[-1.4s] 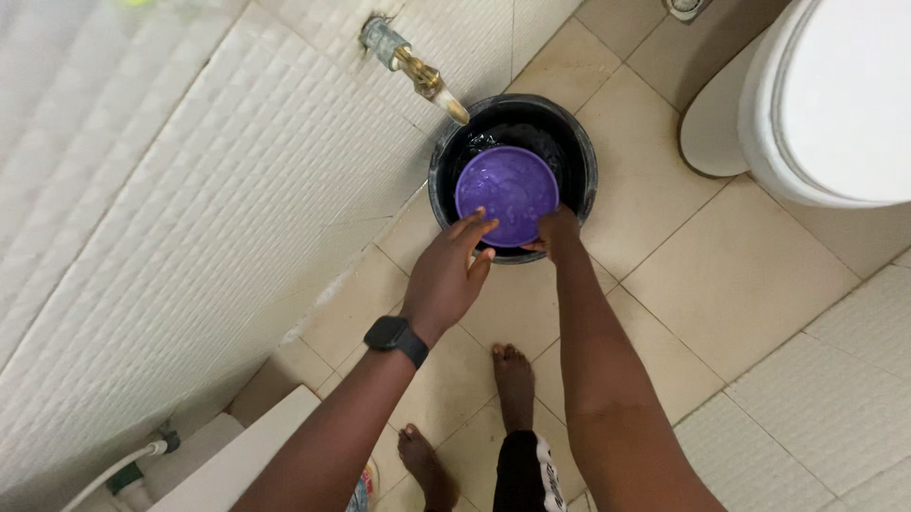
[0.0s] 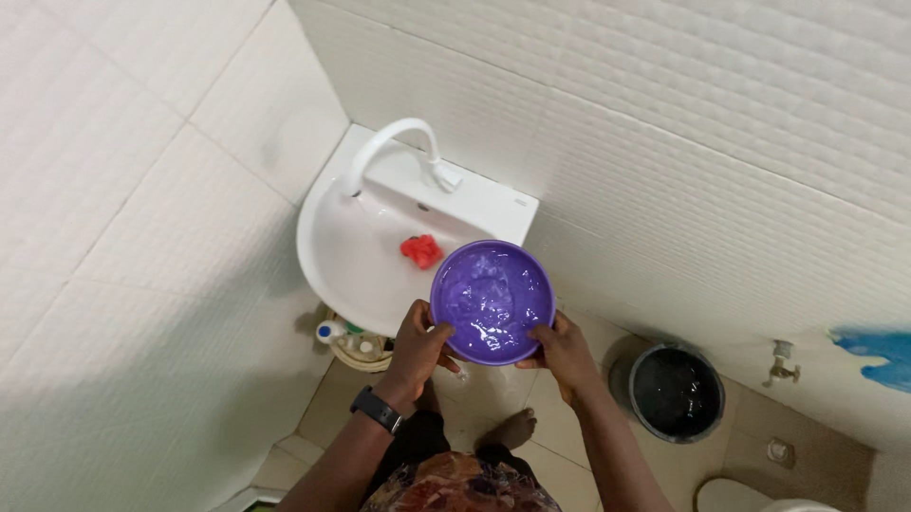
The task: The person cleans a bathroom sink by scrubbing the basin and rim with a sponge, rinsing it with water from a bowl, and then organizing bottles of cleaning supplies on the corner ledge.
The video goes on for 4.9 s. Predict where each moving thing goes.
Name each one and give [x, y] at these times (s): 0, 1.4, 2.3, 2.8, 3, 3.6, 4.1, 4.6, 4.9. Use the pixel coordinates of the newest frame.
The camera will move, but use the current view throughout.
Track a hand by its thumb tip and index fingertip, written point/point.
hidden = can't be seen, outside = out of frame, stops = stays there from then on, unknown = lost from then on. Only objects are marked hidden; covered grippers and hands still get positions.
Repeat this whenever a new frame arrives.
purple plastic bowl: [492, 302] [295, 273] [278, 244] [289, 243] [302, 242] [314, 239] [325, 242] [405, 229] [442, 203]
red mesh sponge: [421, 250] [360, 223] [382, 240] [396, 252] [388, 234] [436, 224] [491, 154] [489, 165] [471, 157]
left hand: [451, 321]/[442, 320] [269, 310]/[271, 302] [253, 278]/[246, 284] [260, 276]/[254, 277] [271, 274]/[263, 274] [283, 267]/[278, 270] [291, 272]/[288, 271] [373, 258]/[363, 258] [416, 232]/[404, 235]
right hand: [533, 327]/[530, 314] [370, 245]/[361, 229] [355, 282]/[358, 280] [400, 262]/[411, 251] [381, 229]/[383, 237] [442, 234]/[441, 221] [491, 170]/[498, 150] [483, 187]/[499, 161] [471, 178]/[481, 158]

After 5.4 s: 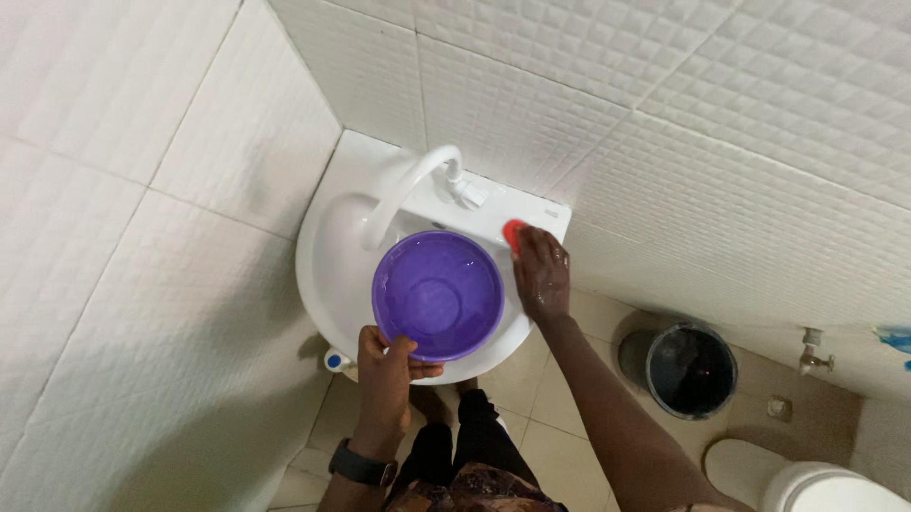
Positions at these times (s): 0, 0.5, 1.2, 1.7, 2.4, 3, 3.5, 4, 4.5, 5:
purple plastic bowl: [437, 296] [417, 311] [439, 290] [437, 294] [399, 315] [310, 346] [217, 366] [181, 365] [192, 372] [195, 371]
red mesh sponge: [514, 235] [530, 199] [479, 227] [465, 239] [474, 187] [411, 260] [326, 291] [299, 319] [259, 242] [299, 306]
left hand: [407, 336]/[396, 335] [384, 353]/[377, 349] [413, 330]/[402, 331] [414, 333]/[400, 336] [374, 357]/[368, 355] [285, 401]/[275, 379] [187, 417]/[175, 422] [150, 419]/[142, 424] [159, 428]/[152, 427] [163, 427]/[151, 427]
right hand: [515, 255]/[521, 230] [518, 218]/[529, 195] [476, 242]/[479, 222] [465, 256]/[466, 243] [471, 221]/[470, 193] [432, 269]/[418, 250] [318, 292]/[325, 290] [288, 334]/[305, 317] [252, 257]/[269, 238] [297, 330]/[297, 309]

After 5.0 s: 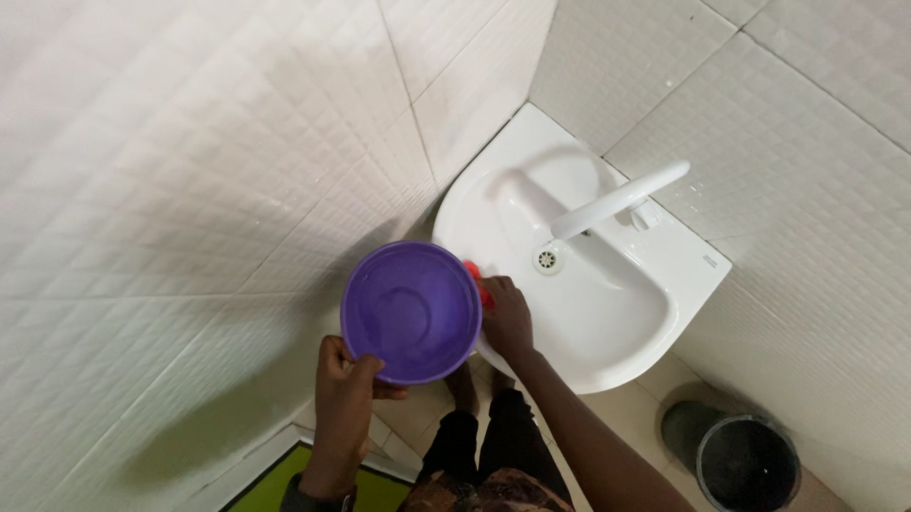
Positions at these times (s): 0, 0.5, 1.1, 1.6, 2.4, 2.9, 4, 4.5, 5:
purple plastic bowl: [411, 313] [403, 295] [408, 303] [411, 307] [404, 299] [430, 293] [440, 295] [416, 298] [433, 299]
red mesh sponge: [477, 280] [463, 195] [516, 314] [499, 227] [456, 232] hidden [585, 333] [506, 236] [538, 361]
left hand: [376, 354]/[362, 349] [379, 344]/[366, 341] [379, 346]/[368, 343] [380, 351]/[368, 347] [386, 340]/[372, 342] [397, 336]/[388, 331] [406, 336]/[399, 328] [386, 342]/[377, 336] [400, 341]/[391, 336]
right hand: [469, 303]/[472, 282] [466, 202]/[476, 192] [510, 331]/[512, 305] [490, 245]/[503, 212] [445, 238]/[461, 225] [478, 347]/[483, 335] [585, 347]/[587, 330] [521, 262]/[511, 240] [527, 356]/[548, 356]

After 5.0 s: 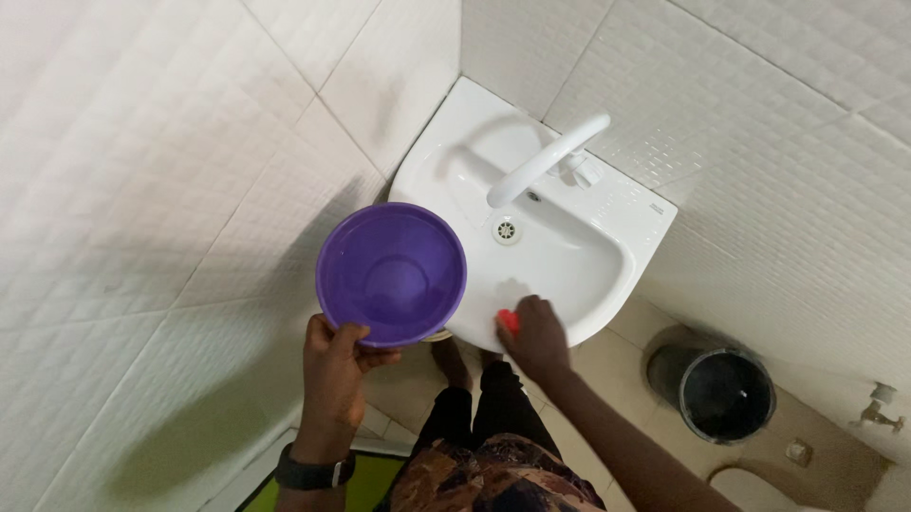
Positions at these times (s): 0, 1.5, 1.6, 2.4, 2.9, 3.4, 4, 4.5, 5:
purple plastic bowl: [390, 274] [421, 325] [420, 327] [414, 361] [407, 364] [420, 343] [501, 368] [617, 462] outside
red mesh sponge: [508, 323] [550, 234] [553, 231] [522, 232] [518, 246] [517, 285] [555, 350] [634, 451] outside
left hand: [359, 320]/[352, 316] [382, 370]/[374, 352] [381, 373]/[371, 352] [381, 412]/[370, 391] [370, 418]/[364, 399] [377, 390]/[374, 363] [446, 393]/[439, 380] [563, 459]/[558, 444] outside
right hand: [497, 320]/[518, 317] [537, 231]/[550, 270] [539, 230]/[552, 269] [514, 234]/[526, 269] [508, 227]/[509, 256] [510, 317]/[526, 278] [576, 377]/[569, 355] outside/[699, 502] outside

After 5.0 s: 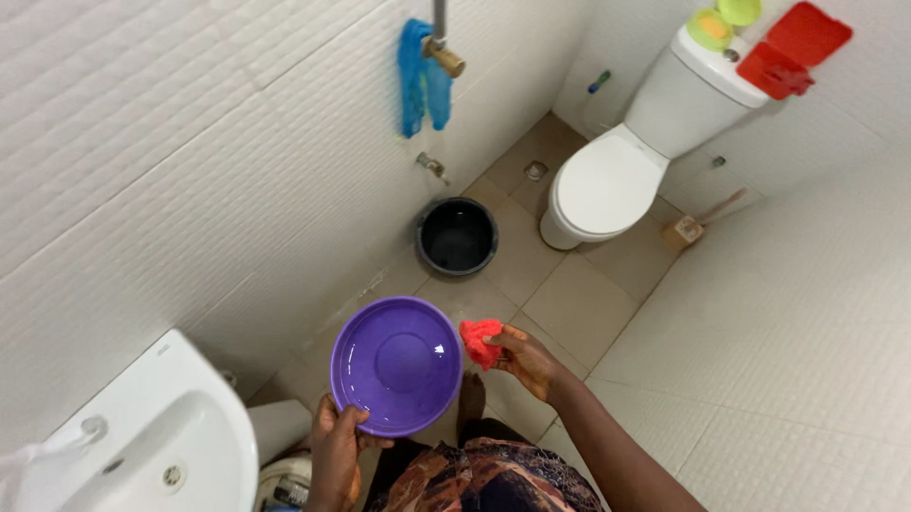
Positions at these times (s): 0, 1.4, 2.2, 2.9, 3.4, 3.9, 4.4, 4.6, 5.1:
purple plastic bowl: [397, 366] [556, 185] [541, 172] [452, 252] [336, 384] [272, 457] [237, 502] outside outside
red mesh sponge: [481, 341] [585, 228] [594, 211] [594, 211] hidden hidden hidden hidden hidden
white door with lever handle: hidden hidden hidden [458, 490] outside outside outside outside hidden
left hand: [362, 405]/[359, 395] [536, 192]/[529, 185] [524, 172]/[519, 170] [448, 290]/[446, 296] [354, 477]/[342, 493] outside outside outside outside
right hand: [487, 332]/[478, 332] [597, 199]/[611, 193] [576, 163]/[569, 169] [488, 244]/[469, 242] [379, 370]/[368, 365] [315, 434]/[303, 430] [272, 463]/[265, 458] [268, 494]/[252, 490] outside

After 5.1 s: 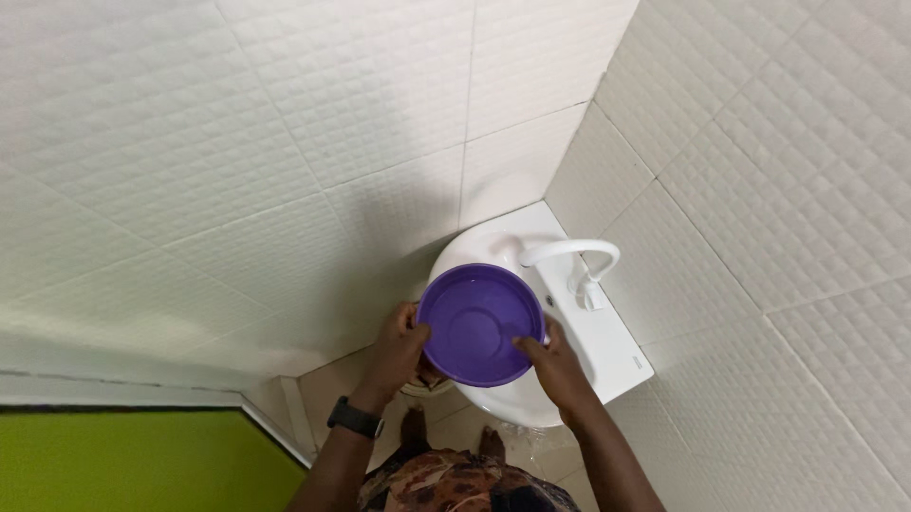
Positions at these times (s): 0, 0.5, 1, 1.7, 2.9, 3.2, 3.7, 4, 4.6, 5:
purple plastic bowl: [480, 324] [443, 265] [437, 240] [428, 231] [416, 238] [422, 240] [422, 244] [414, 241] [415, 252] [417, 252]
left hand: [429, 322]/[435, 316] [401, 271]/[394, 273] [395, 249]/[392, 250] [389, 245]/[385, 247] [383, 253]/[380, 256] [384, 258]/[382, 258] [383, 261]/[382, 263] [377, 260]/[375, 261] [379, 267]/[378, 267] [383, 269]/[380, 270]
right hand: [515, 336]/[537, 311] [482, 251]/[473, 252] outside [456, 219]/[451, 220] [470, 196]/[455, 195] [468, 236]/[457, 234] outside [439, 156]/[423, 155] [451, 225]/[440, 218] [362, 82]/[346, 71]

